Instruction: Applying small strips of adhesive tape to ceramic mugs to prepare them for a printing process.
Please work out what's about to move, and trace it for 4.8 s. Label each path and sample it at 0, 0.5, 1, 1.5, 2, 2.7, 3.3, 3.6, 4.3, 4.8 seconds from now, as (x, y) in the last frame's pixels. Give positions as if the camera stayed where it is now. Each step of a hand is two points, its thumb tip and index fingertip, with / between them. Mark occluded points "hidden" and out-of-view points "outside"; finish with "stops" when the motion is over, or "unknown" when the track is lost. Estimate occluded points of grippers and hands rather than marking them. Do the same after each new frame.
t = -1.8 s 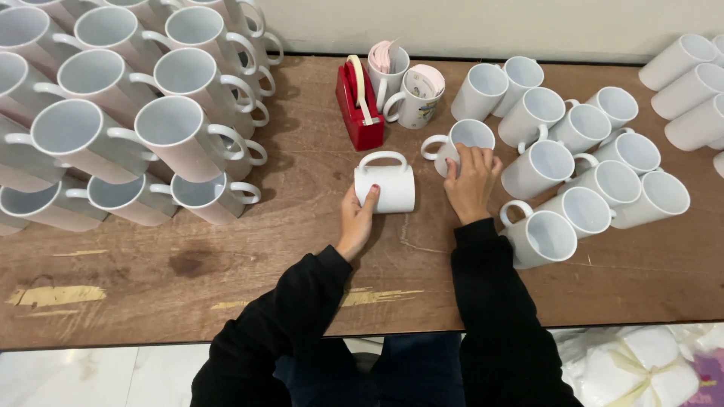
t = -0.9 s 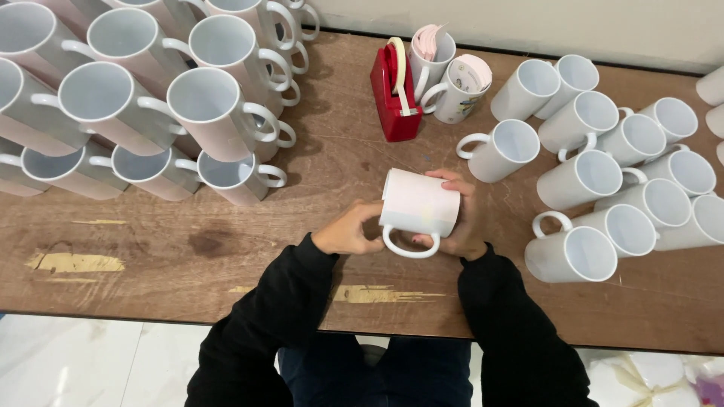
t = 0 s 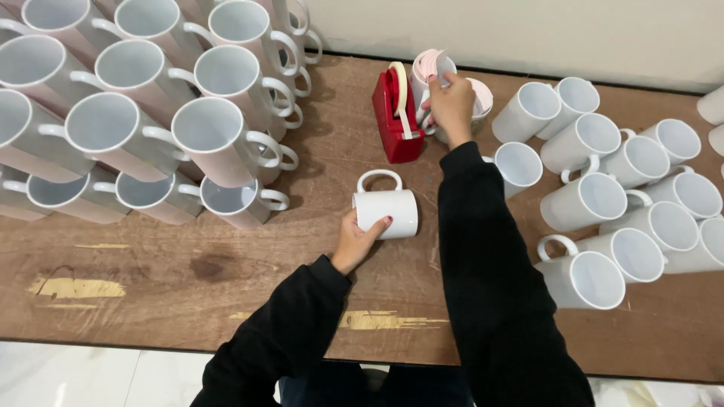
pale pink transfer paper sheet: hidden (431, 67) (424, 160) (387, 219) (385, 219) (386, 220) stops
left hand: (388, 219)/(383, 209) (391, 221)/(384, 209) (346, 196)/(375, 190) (384, 227)/(379, 220) (380, 240)/(346, 197) (385, 244)/(378, 202) (384, 248)/(379, 203) (383, 248)/(380, 204) stops
right hand: (435, 77)/(444, 69) (436, 71)/(438, 83) (448, 126)/(439, 127) (387, 194)/(388, 188) (398, 236)/(405, 207) (411, 234)/(414, 201) (418, 220)/(416, 196) (418, 220)/(418, 195) (411, 132)/(410, 130) (408, 146)/(408, 150)

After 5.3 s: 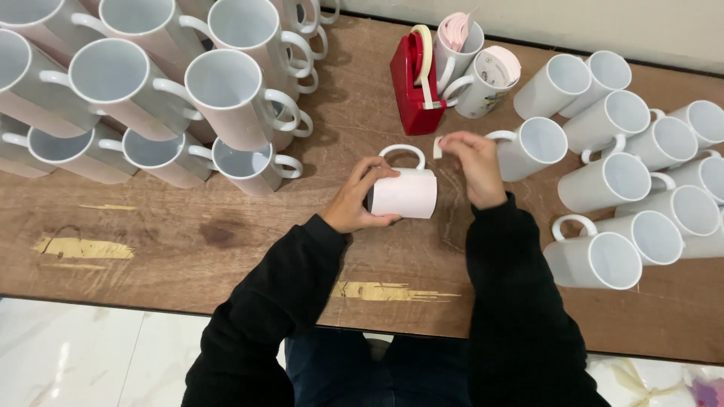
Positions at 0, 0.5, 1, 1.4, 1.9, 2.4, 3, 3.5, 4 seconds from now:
pale pink transfer paper sheet: (404, 194) (401, 196) (396, 195) (402, 185) (405, 183) stops
small strip of adhesive tape: (437, 148) (405, 175) (400, 170) (404, 165) (407, 162) hidden hidden hidden hidden
small strip of adhesive tape: hidden hidden hidden hidden hidden hidden (431, 116) (449, 146) (461, 160)
left hand: (397, 218)/(397, 173) (398, 218)/(396, 175) (397, 217)/(396, 174) (398, 207)/(393, 162) (403, 207)/(395, 161) (403, 204)/(394, 159) stops
right hand: (442, 142)/(438, 140) (407, 178)/(414, 173) (402, 185)/(403, 169) (433, 189)/(433, 183) (434, 188)/(437, 162) (436, 101)/(438, 96) (429, 114)/(429, 116) (454, 148)/(452, 143) (441, 209)/(467, 164)

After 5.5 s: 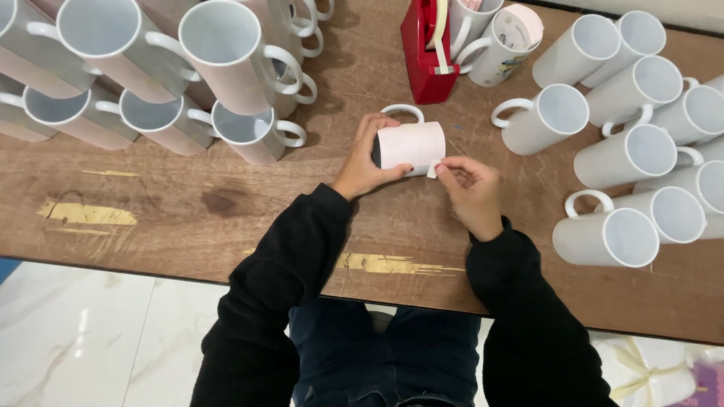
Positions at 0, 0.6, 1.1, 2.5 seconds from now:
white ceramic mug: (411, 149) (409, 149) (408, 148) outside
pale pink transfer paper sheet: (412, 145) (410, 144) (409, 144) outside
small strip of adhesive tape: (432, 170) (417, 170) (414, 168) hidden
left hand: (411, 171)/(397, 125) (411, 170)/(396, 126) (410, 170)/(397, 125) (376, 60)/(347, 23)
right hand: (437, 166)/(440, 161) (417, 161)/(422, 173) (409, 159)/(426, 126) outside

